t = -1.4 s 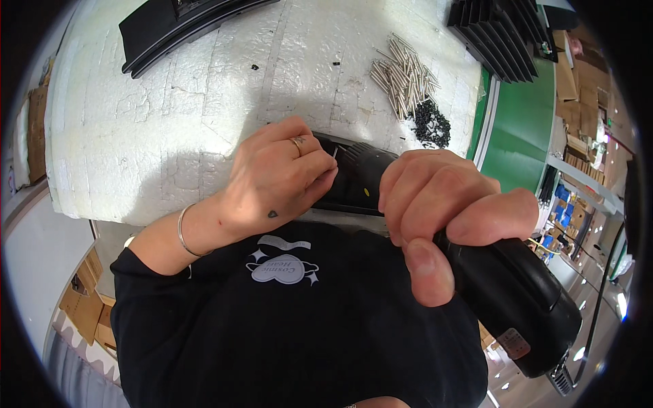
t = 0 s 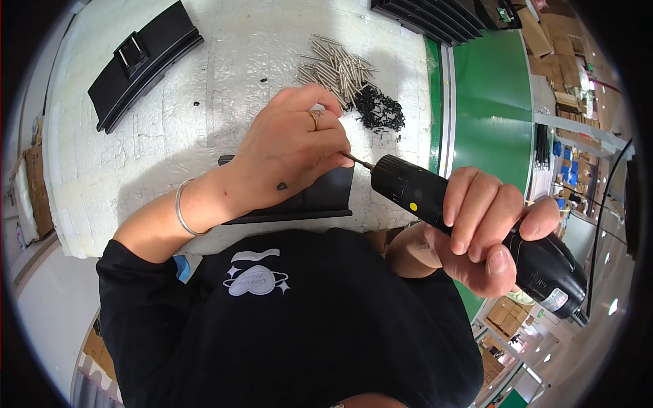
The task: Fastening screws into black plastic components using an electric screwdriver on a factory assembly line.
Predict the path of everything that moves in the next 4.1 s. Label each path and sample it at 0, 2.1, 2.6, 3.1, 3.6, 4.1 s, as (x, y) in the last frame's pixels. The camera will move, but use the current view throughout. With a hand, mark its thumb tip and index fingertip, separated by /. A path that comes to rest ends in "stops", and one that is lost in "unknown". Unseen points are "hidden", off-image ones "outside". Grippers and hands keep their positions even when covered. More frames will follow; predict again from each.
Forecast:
black electric screwdriver: (480, 226) (482, 214) (460, 228) (427, 229) (421, 222) (414, 234)
left hand: (341, 161)/(340, 151) (295, 99)/(300, 98) (288, 141)/(302, 132) (280, 179)/(287, 170) (280, 180)/(289, 169) (287, 186)/(292, 180)
right hand: (496, 260)/(532, 233) (480, 222)/(517, 186) (470, 254)/(517, 222) (411, 252)/(464, 219) (403, 245)/(454, 209) (338, 242)/(389, 207)

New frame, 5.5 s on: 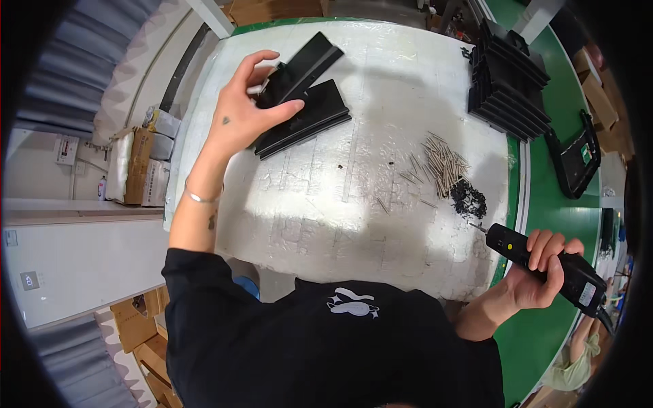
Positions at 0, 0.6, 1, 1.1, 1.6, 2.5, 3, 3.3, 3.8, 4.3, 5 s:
black electric screwdriver: (546, 263) (544, 270) (525, 357) (511, 376) (530, 354) (541, 334) (548, 292) (535, 255) (540, 243) (551, 264) (536, 293)
black plastic panel: (301, 69) (304, 92) (536, 239) (541, 289) (511, 372) (511, 372) (511, 372) (511, 372) (511, 372) (511, 372) hidden
stack of black plastic panels: (306, 120) (313, 117) (518, 257) (527, 303) (507, 382) (507, 382) (507, 382) (507, 382) (507, 382) (507, 382) hidden
black plastic panel: hidden hidden hidden hidden hidden (520, 85) (412, 259) (396, 255) stops
left hand: (291, 102)/(287, 64) (287, 147)/(286, 77) (471, 258)/(520, 207) (496, 305)/(537, 270) (556, 183)/(556, 160) (507, 95)/(497, 61) (372, 264)/(409, 217) (370, 253)/(384, 212) (441, 206)/(452, 203) (465, 212)/(468, 210) (461, 206)/(470, 218)
right hand: (556, 260)/(568, 245) (547, 265)/(562, 246) (497, 365)/(526, 354) (484, 383)/(513, 377) (512, 354)/(540, 348) (528, 331)/(550, 319) (557, 301)/(574, 284) (533, 244)/(553, 226) (533, 223)/(551, 212) (559, 266)/(579, 246) (550, 328)/(581, 308)

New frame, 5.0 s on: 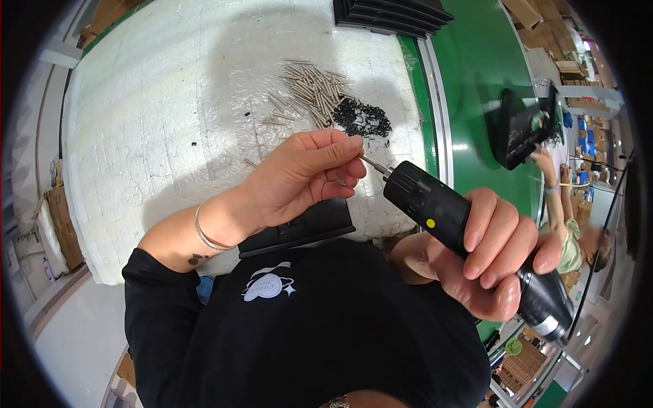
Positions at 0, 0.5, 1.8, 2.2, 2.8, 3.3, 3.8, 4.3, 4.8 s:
black electric screwdriver: (482, 240) (464, 229) (354, 251) (346, 248) (305, 265) (475, 156) (477, 181) (482, 223) (460, 250)
black plastic panel: (301, 226) (301, 226) (301, 226) (301, 226) (301, 226) (297, 215) (287, 220) stops
thin metal spring: (250, 162) (260, 166) (272, 201) (271, 201) (274, 203) (272, 214) stops
left hand: (345, 138)/(364, 148) (251, 156)/(252, 153) (269, 215)/(270, 205) (271, 212)/(271, 204) (287, 221)/(280, 217) (281, 228)/(276, 212) (349, 175)/(345, 158) (356, 175)/(359, 166) (333, 191)/(350, 174)
right hand: (513, 290)/(558, 257) (493, 263)/(535, 231) (345, 278)/(382, 243) (337, 276)/(372, 243) (273, 271)/(282, 250) (487, 142)/(498, 112) (489, 178)/(506, 149) (512, 258)/(545, 223) (446, 280)/(494, 254)

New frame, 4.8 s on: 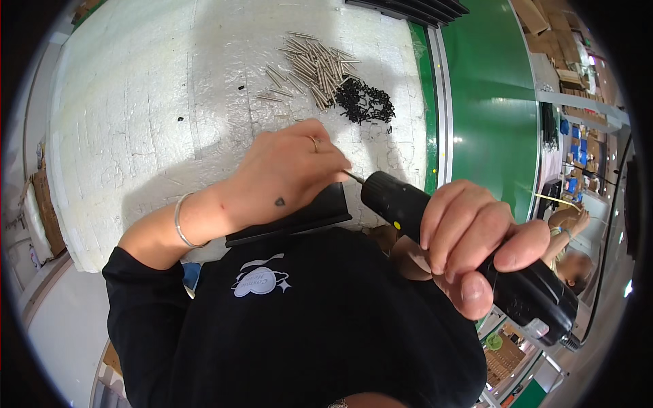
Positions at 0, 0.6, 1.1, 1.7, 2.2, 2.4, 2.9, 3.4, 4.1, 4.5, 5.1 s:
black electric screwdriver: (474, 250) (461, 228) (398, 244) (367, 241) (353, 268) (383, 231) (457, 130) (498, 181) (492, 221) (475, 210) (389, 253)
black plastic panel: (296, 218) (296, 218) (296, 218) (296, 218) (296, 218) (276, 202) (291, 221) (283, 206) stops
left hand: (328, 176)/(348, 159) (295, 134)/(291, 131) (266, 192)/(266, 183) (269, 191)/(267, 184) (277, 203)/(274, 199) (273, 218)/(274, 201) (267, 225)/(280, 196) (350, 129)/(360, 112) (349, 165)/(347, 150) (271, 105)/(270, 96) (262, 194)/(259, 185)
right hand: (458, 281)/(509, 256) (470, 261)/(509, 231) (377, 302)/(433, 257) (337, 283)/(392, 250) (288, 275)/(325, 253) (352, 259)/(395, 226) (438, 112)/(460, 80) (517, 198)/(549, 161) (490, 251)/(535, 222) (471, 228)/(521, 194) (366, 296)/(424, 260)

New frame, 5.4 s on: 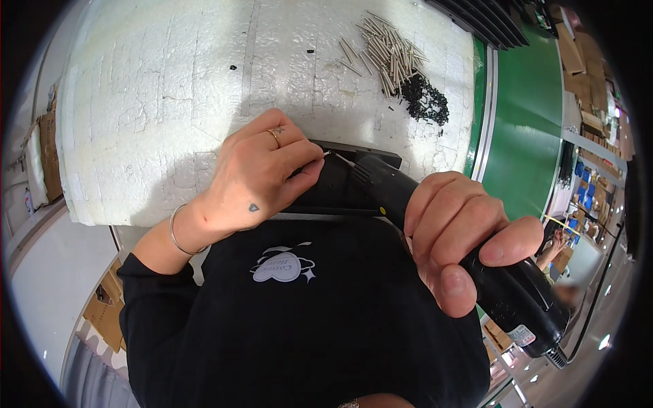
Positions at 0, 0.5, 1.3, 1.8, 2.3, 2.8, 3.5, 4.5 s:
black electric screwdriver: (469, 248) (465, 253) (524, 157) (531, 208) (528, 238) (529, 239) (485, 255) (477, 254)
thin metal spring: (326, 154) (325, 154) (329, 169) stops
left hand: (308, 164)/(314, 155) (316, 169)/(317, 162) (325, 187)/(316, 180) (378, 135)/(381, 117) (377, 162)/(381, 147) (337, 68)/(342, 60) (319, 172)/(330, 158) (326, 176)/(334, 169)
right hand: (437, 279)/(498, 252) (401, 258)/(463, 240) (508, 133)/(541, 113) (543, 222)/(583, 191) (523, 273)/(562, 250) (516, 256)/(568, 231) (450, 287)/(507, 265) (408, 260)/(470, 240)

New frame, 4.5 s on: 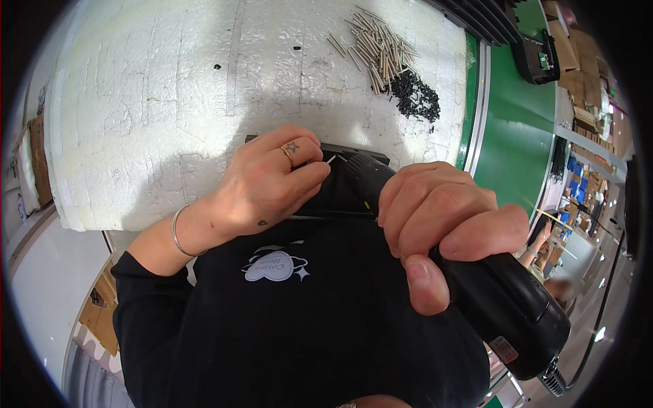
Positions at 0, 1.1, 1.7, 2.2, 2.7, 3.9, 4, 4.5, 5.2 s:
black electric screwdriver: (466, 263) (536, 222) (531, 248) (525, 196) (530, 221) (537, 235) (539, 246) (529, 238) (523, 242)
black plastic panel: (329, 189) (223, 2) (201, 12) (184, 21) stops
black plastic panel: hidden hidden (494, 1) (304, 162) (313, 172) stops
thin metal spring: (331, 160) hidden hidden (176, 9) stops
left hand: (313, 176)/(321, 169) (244, 18)/outside outside (259, 198)/(270, 184) (406, 135)/(407, 128) (428, 141)/(431, 135) (429, 147)/(432, 141) (372, 108)/(391, 93) (321, 54)/(322, 53)
right hand: (395, 267)/(459, 249) (537, 229)/(556, 210) (534, 248)/(551, 233) (526, 183)/(545, 173) (532, 211)/(555, 197) (545, 253)/(569, 236) (543, 267)/(568, 250) (529, 254)/(557, 239) (530, 262)/(561, 240)

